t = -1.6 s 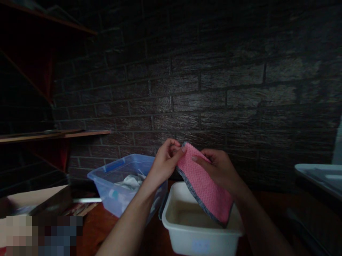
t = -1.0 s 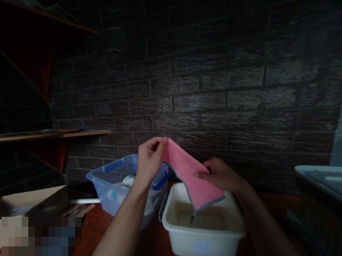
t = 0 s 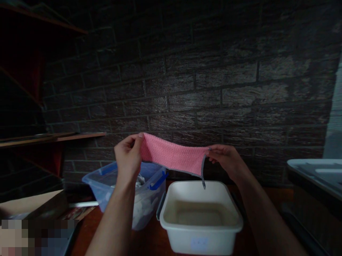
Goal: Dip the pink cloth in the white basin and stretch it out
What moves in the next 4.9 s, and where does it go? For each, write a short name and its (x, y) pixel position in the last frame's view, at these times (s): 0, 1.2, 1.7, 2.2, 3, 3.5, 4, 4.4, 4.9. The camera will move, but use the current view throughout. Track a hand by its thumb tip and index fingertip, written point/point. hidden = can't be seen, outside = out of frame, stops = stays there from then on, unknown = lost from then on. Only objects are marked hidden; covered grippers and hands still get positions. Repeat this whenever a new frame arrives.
pink cloth with grey trim: (174, 156) (198, 155) (193, 157) (196, 155) (194, 154) (199, 183) (200, 198) (198, 200) (200, 205)
left hand: (143, 135)/(145, 136) (163, 143)/(164, 140) (159, 140)/(161, 142) (158, 140)/(162, 142) (161, 140)/(161, 145) (181, 158)/(179, 163) (183, 171)/(181, 176) (183, 176)/(180, 180) (179, 184)/(182, 185)
right hand: (205, 152)/(205, 151) (229, 140)/(230, 144) unknown

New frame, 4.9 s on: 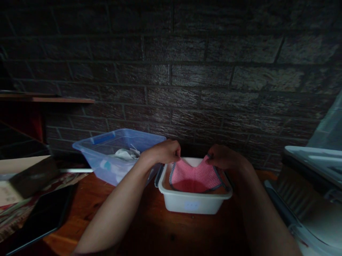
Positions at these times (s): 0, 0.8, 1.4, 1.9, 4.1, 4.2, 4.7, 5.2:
pink cloth with grey trim: (194, 178) (194, 179) (191, 157) (201, 151) hidden hidden (120, 161) (120, 161)
left hand: (177, 159)/(179, 161) (176, 159)/(179, 160) (174, 138)/(175, 138) (176, 132)/(177, 132) unknown
right hand: (210, 163)/(211, 165) (210, 162)/(211, 163) (214, 144)/(215, 149) (216, 136)/(217, 142) unknown

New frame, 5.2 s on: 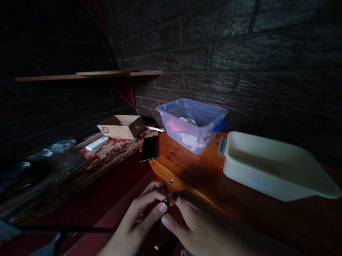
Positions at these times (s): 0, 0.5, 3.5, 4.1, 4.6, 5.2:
white plastic basin: (273, 167) (273, 167) (273, 167) (266, 164) (268, 162) (266, 159)
black charging cable: (165, 206) (147, 176) hidden (149, 167) (149, 167) hidden
left hand: (164, 202)/(169, 205) (137, 142)/(140, 143) (215, 156)/(213, 146) (226, 150)/(227, 138) (223, 156)/(225, 141) (225, 148)/(224, 137)
right hand: (169, 216)/(167, 206) (150, 178)/(145, 184) outside/(312, 220) (309, 172)/(308, 159) (319, 190)/(330, 168) (320, 184)/(325, 163)

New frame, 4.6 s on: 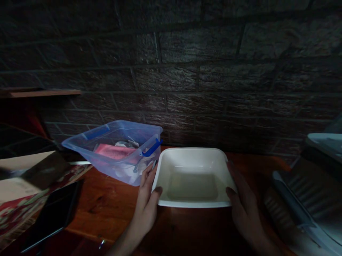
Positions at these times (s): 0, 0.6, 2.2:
left hand: (159, 185)/(159, 166) (161, 174)/(161, 160) (162, 167)/(163, 162)
right hand: (229, 187)/(231, 167) (229, 182)/(228, 163) (231, 176)/(227, 160)

